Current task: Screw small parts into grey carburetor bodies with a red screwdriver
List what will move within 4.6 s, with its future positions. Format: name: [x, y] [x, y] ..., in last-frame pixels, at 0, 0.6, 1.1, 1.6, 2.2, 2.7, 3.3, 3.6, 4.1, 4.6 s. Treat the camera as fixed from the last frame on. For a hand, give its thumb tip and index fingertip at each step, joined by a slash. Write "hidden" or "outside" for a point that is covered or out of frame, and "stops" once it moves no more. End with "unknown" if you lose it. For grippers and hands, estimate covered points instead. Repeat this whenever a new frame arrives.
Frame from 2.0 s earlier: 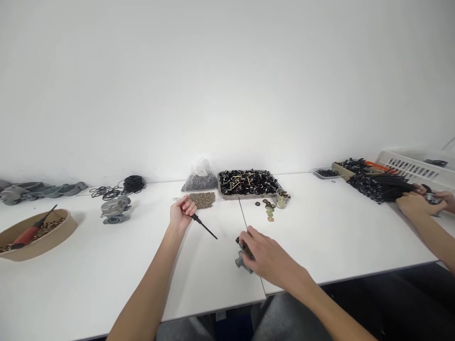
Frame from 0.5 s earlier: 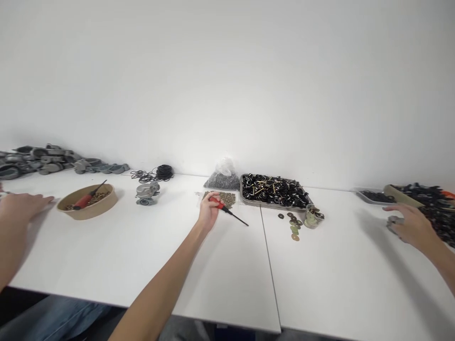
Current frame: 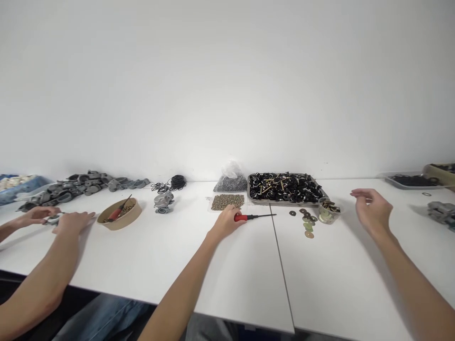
grey carburetor body: [164, 202] [167, 201] [222, 206] [292, 260] [267, 260] stops
brass shaft with black lever: hidden hidden hidden hidden hidden hidden hidden [292, 183] [247, 201] [242, 209]
left hand: [248, 221]/[243, 218] [180, 188]/[175, 185] [223, 201]/[217, 200] [284, 253]/[281, 247] [257, 233]/[262, 225] [251, 218]/[253, 216] [248, 214]/[249, 213] [247, 212]/[247, 211] [253, 215]/[253, 203] [245, 204]/[242, 201]
right hand: [358, 198]/[350, 192] [358, 203]/[349, 198] [358, 203]/[349, 198] [359, 202]/[349, 197] [347, 188]/[341, 185] [290, 186]/[290, 188] [294, 194]/[294, 193] [298, 185]/[296, 186] [248, 208]/[246, 204] [283, 190]/[275, 188]

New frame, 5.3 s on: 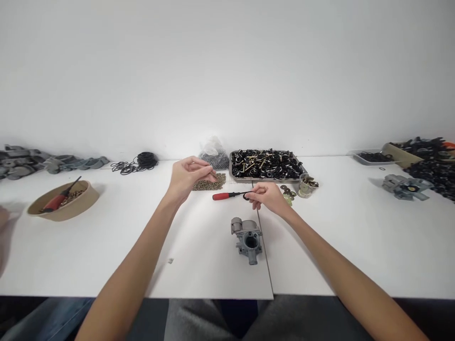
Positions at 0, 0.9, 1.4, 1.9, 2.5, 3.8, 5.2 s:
brass shaft with black lever: [211, 176] [229, 197] [212, 192] [155, 258] [159, 260] [237, 188] [219, 218]
black ring-shaped part: [247, 196] [236, 205] [240, 207] [237, 211] [238, 209] [238, 209] [213, 208]
left hand: [214, 169]/[208, 168] [231, 192]/[224, 189] [211, 191]/[204, 190] [155, 251]/[149, 251] [154, 252]/[148, 254] [236, 187]/[231, 182] [221, 211]/[215, 209]
right hand: [246, 195]/[251, 197] [238, 199]/[241, 207] [239, 201]/[246, 209] [238, 205]/[244, 211] [173, 270]/[178, 263] [236, 176]/[233, 184] [234, 209]/[232, 215]

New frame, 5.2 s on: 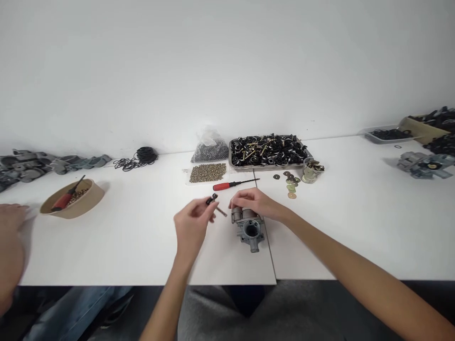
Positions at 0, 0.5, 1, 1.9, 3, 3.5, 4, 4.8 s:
red screwdriver: [233, 184] [233, 184] [233, 184] [233, 184] [234, 184] [226, 184] [193, 167] [196, 168]
brass shaft with black lever: [218, 208] [228, 227] [227, 227] [239, 230] stops
black ring-shaped part: [212, 199] [221, 219] [218, 219] [234, 229] stops
left hand: [219, 202]/[214, 200] [225, 219]/[221, 222] [223, 219]/[219, 222] [232, 231]/[231, 227] [224, 186]/[224, 183] [220, 185]/[221, 184] [184, 156]/[189, 163] [192, 159]/[193, 162]
right hand: [233, 199]/[232, 206] [229, 210]/[231, 213] [230, 207]/[231, 212] [230, 206]/[230, 210] [265, 176]/[263, 179] [276, 178]/[276, 179] [275, 181]/[275, 180] [273, 183]/[274, 183]

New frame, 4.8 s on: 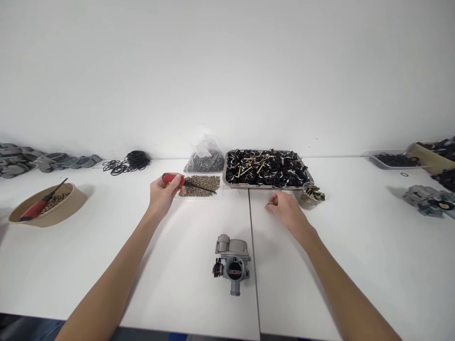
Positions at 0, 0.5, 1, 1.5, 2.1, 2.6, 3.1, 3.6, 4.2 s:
red screwdriver: [186, 183] [182, 182] [173, 180] [171, 179] [179, 182] [185, 185] [182, 183] [182, 183] [203, 196]
greenish brass disc: hidden [239, 230] [236, 242] [235, 246] [233, 248] [232, 249] [234, 270] stops
left hand: [181, 175]/[182, 178] [176, 174]/[177, 179] [168, 171]/[170, 177] [166, 170]/[166, 177] [173, 172]/[174, 178] [182, 176]/[181, 182] [177, 174]/[178, 179] [175, 173]/[178, 179] [199, 185]/[201, 188]
right hand: [268, 206]/[269, 206] [239, 228]/[242, 228] [236, 237]/[239, 236] [234, 242]/[237, 240] [233, 245]/[235, 243] [233, 246]/[234, 243] [232, 274]/[230, 265] [231, 259]/[228, 251] [234, 216]/[234, 210]

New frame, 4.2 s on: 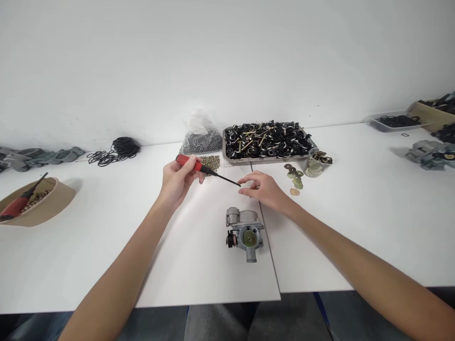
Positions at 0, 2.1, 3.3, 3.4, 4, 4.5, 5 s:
red screwdriver: [205, 170] [234, 177] [236, 188] [238, 192] [238, 197] [253, 198] [251, 197]
left hand: [198, 157]/[201, 163] [249, 177]/[248, 143] [281, 231]/[306, 180] unknown
right hand: [239, 191]/[238, 186] [251, 264]/[226, 243] [251, 261]/[226, 241] [250, 261]/[227, 241] [251, 261]/[226, 243] [249, 261]/[226, 243] [249, 255]/[226, 239]

